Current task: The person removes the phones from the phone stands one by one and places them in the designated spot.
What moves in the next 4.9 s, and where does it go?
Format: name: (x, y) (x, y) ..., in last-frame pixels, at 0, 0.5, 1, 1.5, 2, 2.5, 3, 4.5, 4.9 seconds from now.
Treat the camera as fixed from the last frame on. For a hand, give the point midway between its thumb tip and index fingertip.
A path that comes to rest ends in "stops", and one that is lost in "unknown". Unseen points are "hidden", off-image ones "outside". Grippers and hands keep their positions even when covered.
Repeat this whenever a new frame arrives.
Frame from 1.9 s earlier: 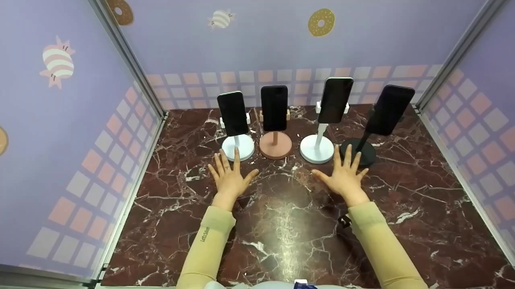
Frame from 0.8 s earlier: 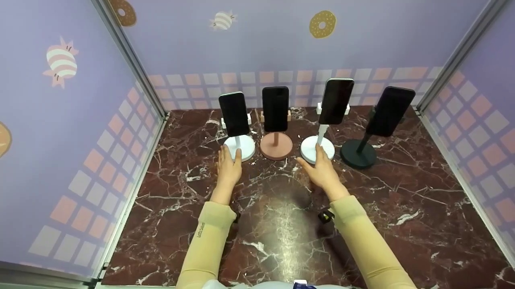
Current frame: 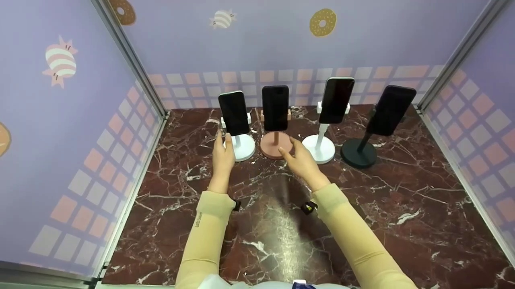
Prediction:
black-screen phone with mint green edge: (234, 113) (234, 113) (234, 113) (234, 113) (234, 113) (234, 113) (233, 115) (235, 123) (246, 129)
white phone stand with round base: (238, 140) (238, 140) (238, 140) (238, 140) (238, 140) (238, 141) (239, 141) (241, 153) (248, 161)
left hand: (221, 129) (221, 124) (221, 120) (219, 117) (219, 116) (220, 116) (220, 118) (221, 129) (230, 135)
right hand: (282, 140) (271, 134) (257, 129) (246, 120) (245, 114) (246, 112) (244, 114) (247, 123) (258, 130)

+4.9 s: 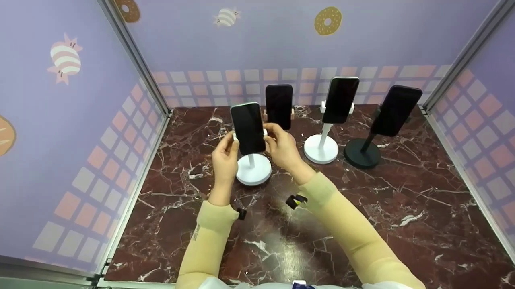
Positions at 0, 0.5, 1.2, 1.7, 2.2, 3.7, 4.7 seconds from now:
black-screen phone with mint green edge: (249, 128) (272, 136) (295, 139) (301, 148) (301, 153) (301, 154) (297, 153)
white phone stand with round base: (251, 160) (272, 169) (289, 170) (292, 173) stops
left hand: (233, 133) (256, 141) (278, 143) (282, 149) (283, 153) stops
right hand: (261, 129) (284, 138) (307, 142) (310, 150) (311, 154) (310, 152) (286, 136)

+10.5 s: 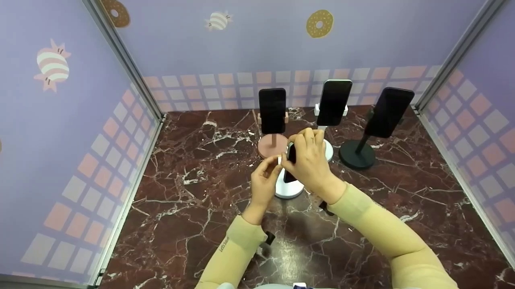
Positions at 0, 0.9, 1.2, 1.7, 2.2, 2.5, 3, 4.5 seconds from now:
black-screen phone with mint green edge: (300, 162) (296, 164) (296, 165) (295, 166) (295, 171) (297, 173) (301, 174) (322, 178)
right hand: (286, 144) (282, 147) (281, 147) (280, 150) (280, 155) (281, 157) (285, 157) (312, 159)

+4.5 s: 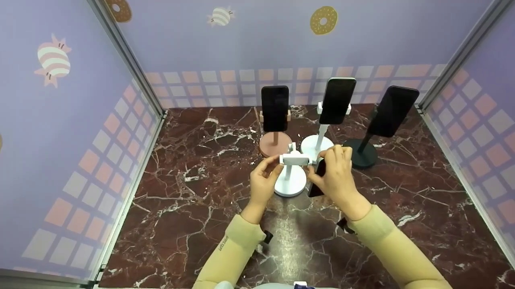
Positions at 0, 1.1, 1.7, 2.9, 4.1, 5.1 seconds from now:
black-screen phone with mint green edge: (323, 177) (330, 180) (330, 185) (326, 194) (325, 196) (322, 199)
white phone stand with round base: (290, 171) (290, 171) (291, 171) (292, 171) (259, 164) (235, 148)
left hand: (278, 158) (286, 157) (287, 156) (286, 154) (253, 146) (228, 132)
right hand: (314, 158) (317, 162) (317, 166) (311, 175) (311, 175) (307, 179)

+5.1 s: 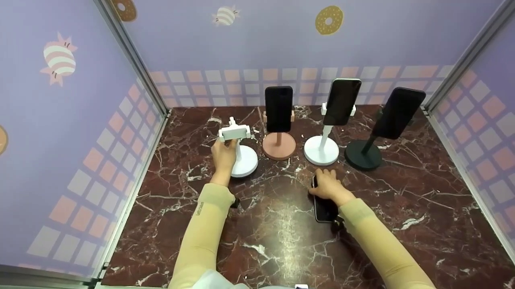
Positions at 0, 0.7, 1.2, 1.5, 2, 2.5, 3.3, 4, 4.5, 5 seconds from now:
white phone stand with round base: (238, 149) (232, 141) stops
right hand: (310, 180) (311, 179) (312, 178) (311, 178) (311, 179) (312, 179) (311, 179) (310, 173) (306, 165) (302, 154)

